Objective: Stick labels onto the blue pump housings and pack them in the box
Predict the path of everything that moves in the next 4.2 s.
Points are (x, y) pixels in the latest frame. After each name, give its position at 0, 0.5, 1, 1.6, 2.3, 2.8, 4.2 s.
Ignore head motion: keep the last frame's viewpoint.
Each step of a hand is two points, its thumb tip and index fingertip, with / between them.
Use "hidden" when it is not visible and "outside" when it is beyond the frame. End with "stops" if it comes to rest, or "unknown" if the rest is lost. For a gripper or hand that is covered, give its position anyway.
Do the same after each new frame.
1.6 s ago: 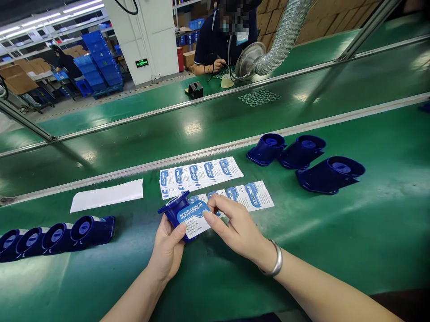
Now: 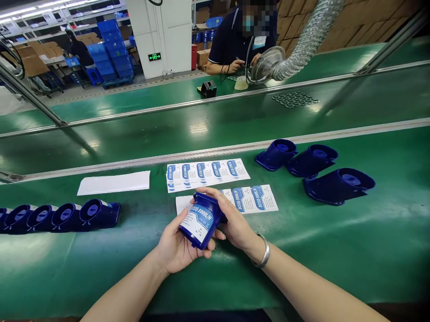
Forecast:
blue pump housing: (201, 220) (207, 219) (207, 216) (202, 228) (203, 219) (201, 226) (196, 228)
blue and white product label: (198, 223) (202, 223) (202, 218) (195, 235) (196, 223) (194, 233) (187, 234)
left hand: (187, 206)/(216, 219) (198, 217)/(210, 213) (216, 251)/(203, 201) (192, 212)/(199, 208) (210, 234)/(199, 205) (192, 212)/(199, 208) (195, 217)/(197, 210)
right hand: (217, 196)/(199, 190) (217, 199)/(211, 185) unknown

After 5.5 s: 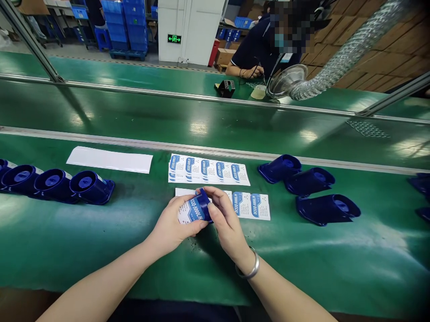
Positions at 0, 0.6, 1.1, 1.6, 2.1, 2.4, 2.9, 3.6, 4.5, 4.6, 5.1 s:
blue pump housing: (196, 209) (202, 204) (173, 218) outside outside stops
blue pump housing: (279, 168) (279, 168) (279, 168) (279, 168) (279, 168) (279, 168) (279, 168) (278, 145) (179, 202) (181, 202) (186, 199)
blue and white product label: (191, 211) (199, 207) (174, 215) hidden hidden hidden hidden hidden hidden hidden hidden
blue and white product label: hidden hidden (202, 203) (202, 203) (202, 203) (202, 203) (237, 180) (345, 108) (219, 200) (219, 200) (216, 205)
left hand: (208, 221)/(197, 198) (207, 223)/(199, 192) (174, 233)/(159, 202) outside outside (154, 205)/(154, 180) (196, 217)/(197, 190) (202, 215)/(198, 184) (178, 189)/(188, 190) (180, 191)/(191, 191) (188, 197)/(188, 182)
right hand: (209, 205)/(205, 190) (220, 192)/(213, 183) (215, 201)/(202, 191) (200, 214)/(199, 195) (217, 193)/(217, 182) (200, 195)/(201, 182) (252, 172)/(246, 171) (261, 157)/(359, 123) (225, 196)/(223, 182) (222, 197)/(219, 183) (219, 200)/(221, 201)

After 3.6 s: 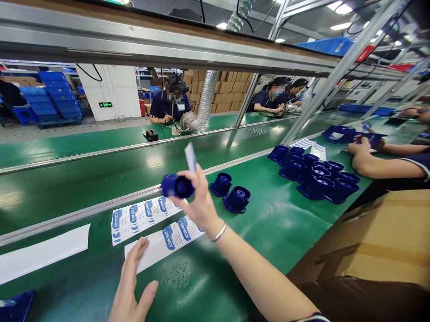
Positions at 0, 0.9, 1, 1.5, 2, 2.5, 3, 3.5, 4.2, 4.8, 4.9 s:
blue pump housing: (177, 186) (133, 271) (134, 269) (139, 262) (141, 263) stops
blue and white product label: (191, 158) (156, 250) (157, 250) (156, 257) (158, 264) stops
left hand: (151, 275)/(143, 240) (119, 259)/(136, 251) (121, 261)/(137, 251) (129, 264)/(133, 242) (132, 261)/(125, 239) (132, 261)/(129, 239) unknown
right hand: (172, 198)/(195, 167) (154, 247)/(155, 231) (152, 249)/(152, 233) (151, 253)/(157, 252) (146, 269)/(157, 262) (146, 266)/(154, 259) stops

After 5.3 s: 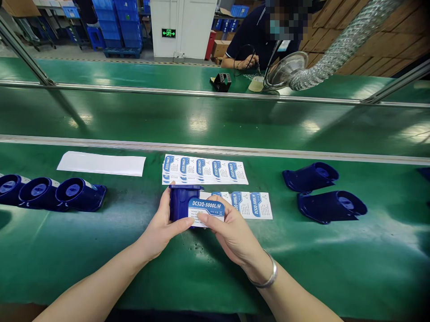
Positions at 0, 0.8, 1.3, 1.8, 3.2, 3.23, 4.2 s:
blue and white product label: (206, 213) (206, 213) (199, 219) (204, 212) (200, 213) (200, 214) (190, 219)
left hand: (193, 215)/(178, 181) (194, 215)/(178, 179) (182, 199)/(178, 186) (194, 219)/(181, 190) (188, 212)/(181, 190) (188, 213)/(181, 191) (180, 216)/(187, 202)
right hand: (200, 213)/(205, 209) (200, 213)/(203, 206) (194, 218)/(196, 212) (203, 211)/(200, 201) (218, 205)/(225, 218) (218, 205)/(226, 219) (208, 200)/(208, 209)

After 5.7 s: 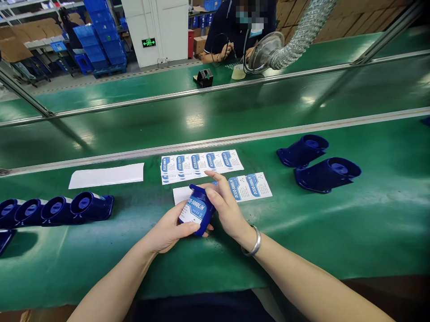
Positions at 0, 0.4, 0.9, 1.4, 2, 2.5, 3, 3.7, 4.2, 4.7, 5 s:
blue pump housing: (198, 211) (200, 205) (196, 204) (197, 205) (195, 204) (192, 210) (190, 211) (189, 208) (187, 213) stops
blue and white product label: (193, 212) (195, 207) (192, 206) (193, 206) (191, 208) (190, 217) (188, 219) (186, 213) (184, 220) stops
left hand: (201, 224)/(205, 203) (207, 239)/(202, 199) (184, 195)/(200, 196) (185, 197)/(200, 198) (204, 219)/(197, 198) (182, 197)/(191, 192) (189, 204)/(192, 194) (200, 216)/(193, 192) (188, 202)/(190, 194) (195, 211)/(191, 196) (184, 201)/(190, 193)
right hand: (207, 188)/(206, 174) (211, 183)/(207, 172) (207, 188)/(204, 177) (207, 186)/(201, 180) (207, 190)/(201, 178) (206, 204)/(198, 182) (203, 204)/(200, 180) (202, 200)/(201, 178) (197, 205)/(194, 182) (197, 205)/(195, 181) (199, 205)/(197, 180)

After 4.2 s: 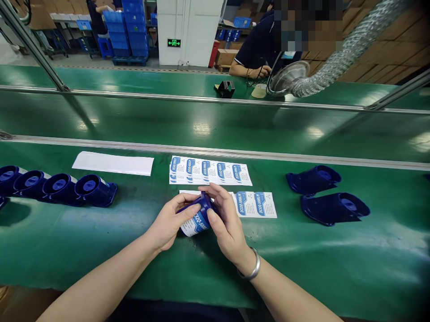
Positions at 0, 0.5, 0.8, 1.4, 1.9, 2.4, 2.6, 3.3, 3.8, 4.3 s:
blue pump housing: (198, 216) (195, 215) (197, 216) (194, 217) (195, 212) (198, 211) (196, 208) (198, 209) (198, 212) (209, 210)
blue and white product label: (193, 222) (192, 221) (193, 222) (191, 224) (188, 214) (192, 213) (189, 207) (192, 210) (193, 213) (205, 212)
left hand: (201, 204)/(201, 197) (208, 216)/(202, 199) (196, 203)/(202, 196) (200, 206)/(200, 200) (207, 217)/(200, 198) (208, 225)/(199, 195) (207, 211)/(201, 197) (213, 221)/(203, 199) (211, 219)/(207, 204) (216, 243)/(212, 196)
right hand: (210, 210)/(210, 186) (210, 210)/(212, 185) (213, 210)/(215, 184) (209, 213)/(206, 188) (212, 208)/(211, 185) (211, 203)/(209, 185) (209, 204)/(202, 186) (211, 201)/(203, 185) (208, 204)/(201, 189) (223, 190)/(208, 185)

